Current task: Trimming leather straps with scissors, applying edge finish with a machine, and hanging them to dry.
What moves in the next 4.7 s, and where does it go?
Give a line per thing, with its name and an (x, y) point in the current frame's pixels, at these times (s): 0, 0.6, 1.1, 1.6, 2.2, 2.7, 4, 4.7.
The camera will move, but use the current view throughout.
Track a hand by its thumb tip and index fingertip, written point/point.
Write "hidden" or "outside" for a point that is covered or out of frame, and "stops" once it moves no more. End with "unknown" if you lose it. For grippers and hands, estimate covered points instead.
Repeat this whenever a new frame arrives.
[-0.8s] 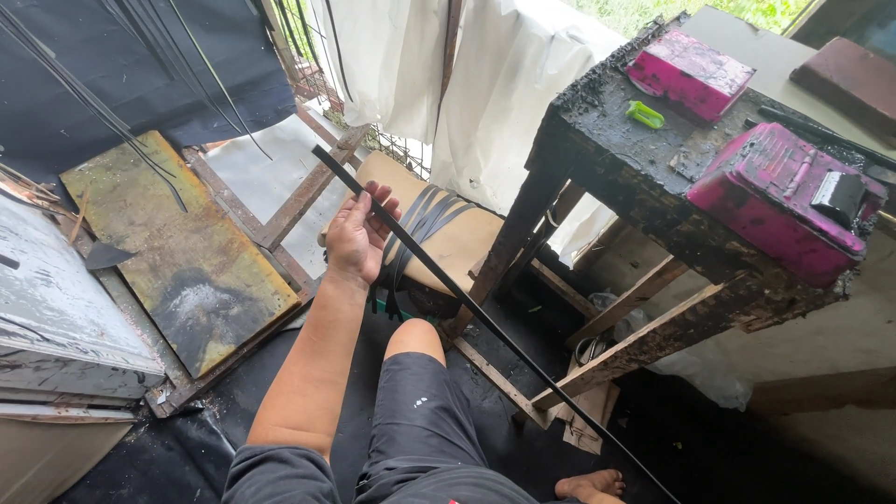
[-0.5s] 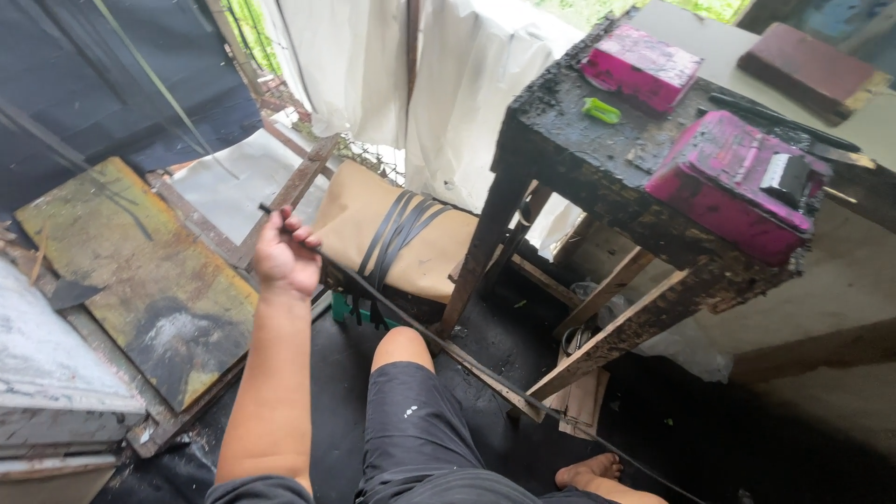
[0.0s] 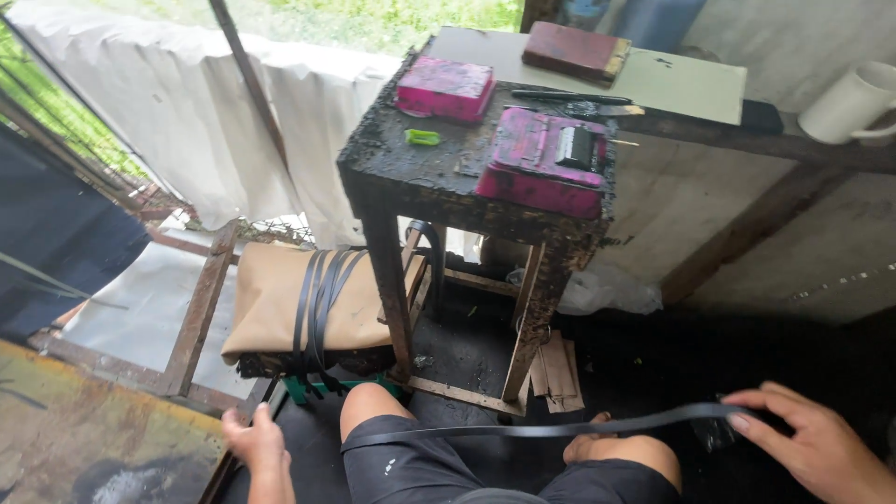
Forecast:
long black leather strap: (518, 431) (618, 337) (624, 324) (583, 301) (524, 219) (490, 162) (366, 108) (328, 108)
left hand: (261, 404)/(233, 411) (597, 346)/(601, 339) (582, 341)/(585, 326) (544, 312)/(553, 287) (447, 271)/(447, 241) (431, 208)/(424, 188) (302, 132)/(287, 110) (248, 150)/(257, 133)
right hand: (736, 422)/(720, 405) (647, 350)/(684, 305) (735, 321)/(774, 234) (700, 296)/(693, 287) (818, 100)/(826, 82) (680, 114)/(696, 82) (594, 137)/(602, 112) (576, 131)/(543, 116)

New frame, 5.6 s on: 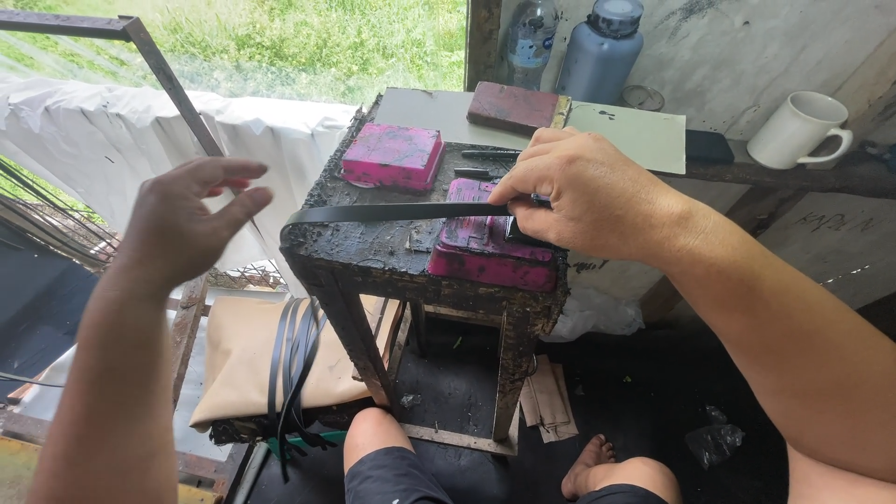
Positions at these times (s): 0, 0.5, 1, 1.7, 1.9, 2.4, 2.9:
long black leather strap: (336, 214) (309, 216) (312, 217) (319, 216) (324, 215) (328, 213) (516, 208)
left hand: (267, 194)/(265, 171) (485, 215)/(489, 202) (493, 214)/(496, 207) (499, 216)/(497, 205) (497, 216)/(500, 205) stops
right hand: (512, 208)/(489, 203) (515, 207)/(494, 201) (530, 210)/(508, 203) (584, 210)/(564, 209) (614, 211)/(597, 213) (699, 216)/(685, 217) (788, 235)/(785, 228)

